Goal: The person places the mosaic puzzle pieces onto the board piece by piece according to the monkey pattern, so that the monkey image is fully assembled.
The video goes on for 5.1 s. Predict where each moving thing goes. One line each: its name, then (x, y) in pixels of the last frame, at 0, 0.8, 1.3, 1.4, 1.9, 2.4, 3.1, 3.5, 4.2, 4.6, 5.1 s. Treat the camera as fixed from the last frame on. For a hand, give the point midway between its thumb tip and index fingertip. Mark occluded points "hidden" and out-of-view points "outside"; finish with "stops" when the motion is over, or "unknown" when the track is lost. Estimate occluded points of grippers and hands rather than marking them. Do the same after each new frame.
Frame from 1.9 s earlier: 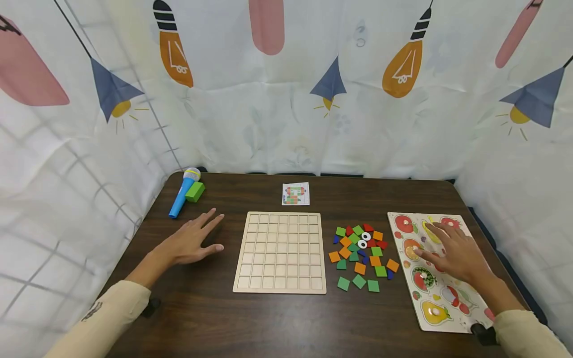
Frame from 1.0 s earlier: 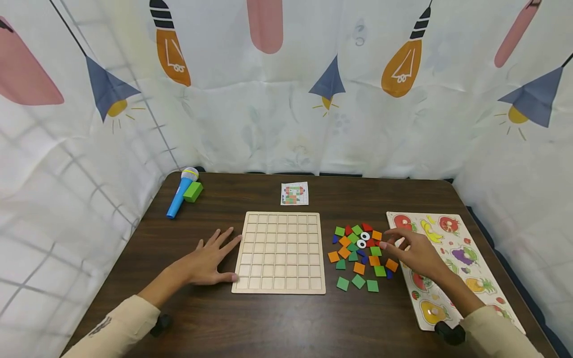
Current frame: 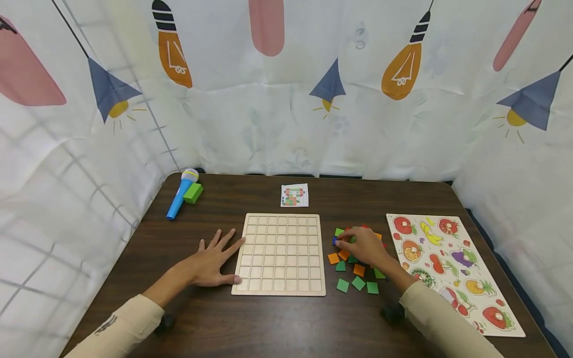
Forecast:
blue semicircle tile: (335, 241) (335, 238) (333, 239) (333, 239) (333, 239) (334, 236) (328, 233) (323, 236) (313, 238) stops
right hand: (329, 244) (323, 242) (322, 243) (322, 243) (321, 243) (322, 238) (317, 236) (312, 236) (303, 240) stops

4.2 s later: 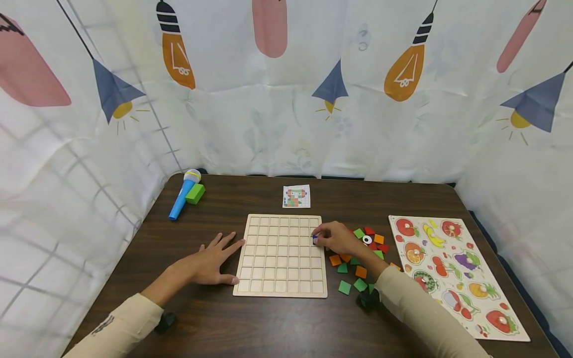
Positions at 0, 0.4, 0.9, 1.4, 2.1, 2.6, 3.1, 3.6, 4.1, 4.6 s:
right hand: (305, 241) (309, 241) (308, 243) (306, 243) (331, 229) (348, 242) (338, 247) (337, 247) (335, 246) (329, 243)

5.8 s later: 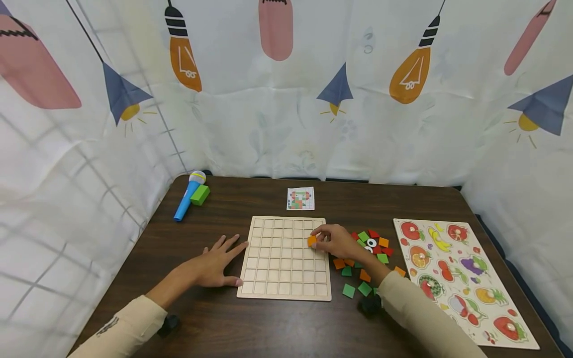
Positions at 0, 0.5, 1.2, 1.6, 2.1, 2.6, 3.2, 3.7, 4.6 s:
red quarter-circle tile: (373, 234) (373, 234) (373, 234) (373, 234) (373, 234) (372, 232) (376, 229) (354, 229) (309, 230)
right hand: (304, 244) (298, 245) (315, 236) (351, 233) (366, 236) (365, 232) (365, 233) (341, 229) (297, 233)

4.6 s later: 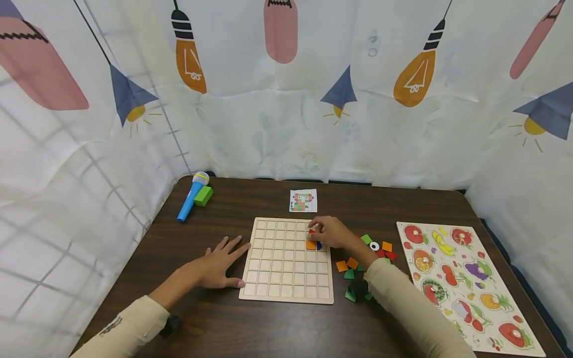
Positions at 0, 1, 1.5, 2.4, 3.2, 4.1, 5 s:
red quarter-circle tile: (357, 239) (357, 239) (357, 239) (357, 239) (358, 237) (348, 237) (339, 243)
right hand: (299, 234) (306, 239) (306, 237) (349, 240) (347, 241) (334, 243) (322, 250)

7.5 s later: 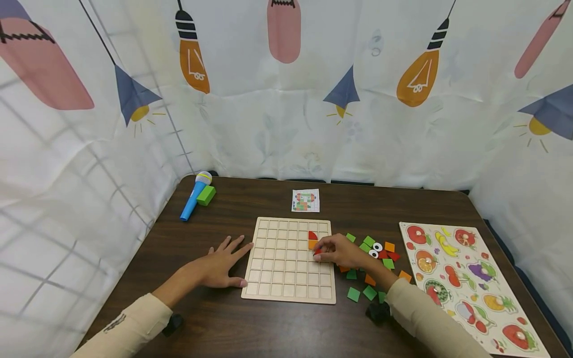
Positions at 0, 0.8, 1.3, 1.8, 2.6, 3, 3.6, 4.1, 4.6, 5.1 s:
right hand: (305, 259) (305, 258) (307, 258) (323, 241) (314, 246) (312, 248) (313, 248) (316, 244) (339, 250) (354, 283)

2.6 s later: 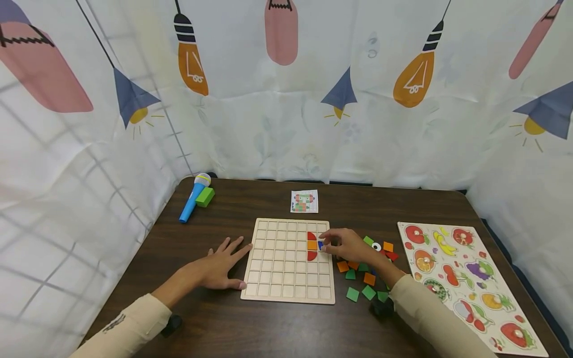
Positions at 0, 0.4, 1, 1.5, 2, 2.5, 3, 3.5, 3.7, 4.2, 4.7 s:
green square tile: (369, 292) (369, 292) (369, 292) (369, 292) (369, 292) (369, 292) (369, 292) (368, 292) (369, 292) (362, 278) (321, 260)
right hand: (313, 246) (311, 249) (312, 248) (315, 245) (338, 250) (353, 282) (360, 297) (357, 298) (358, 300) (347, 283) (312, 264)

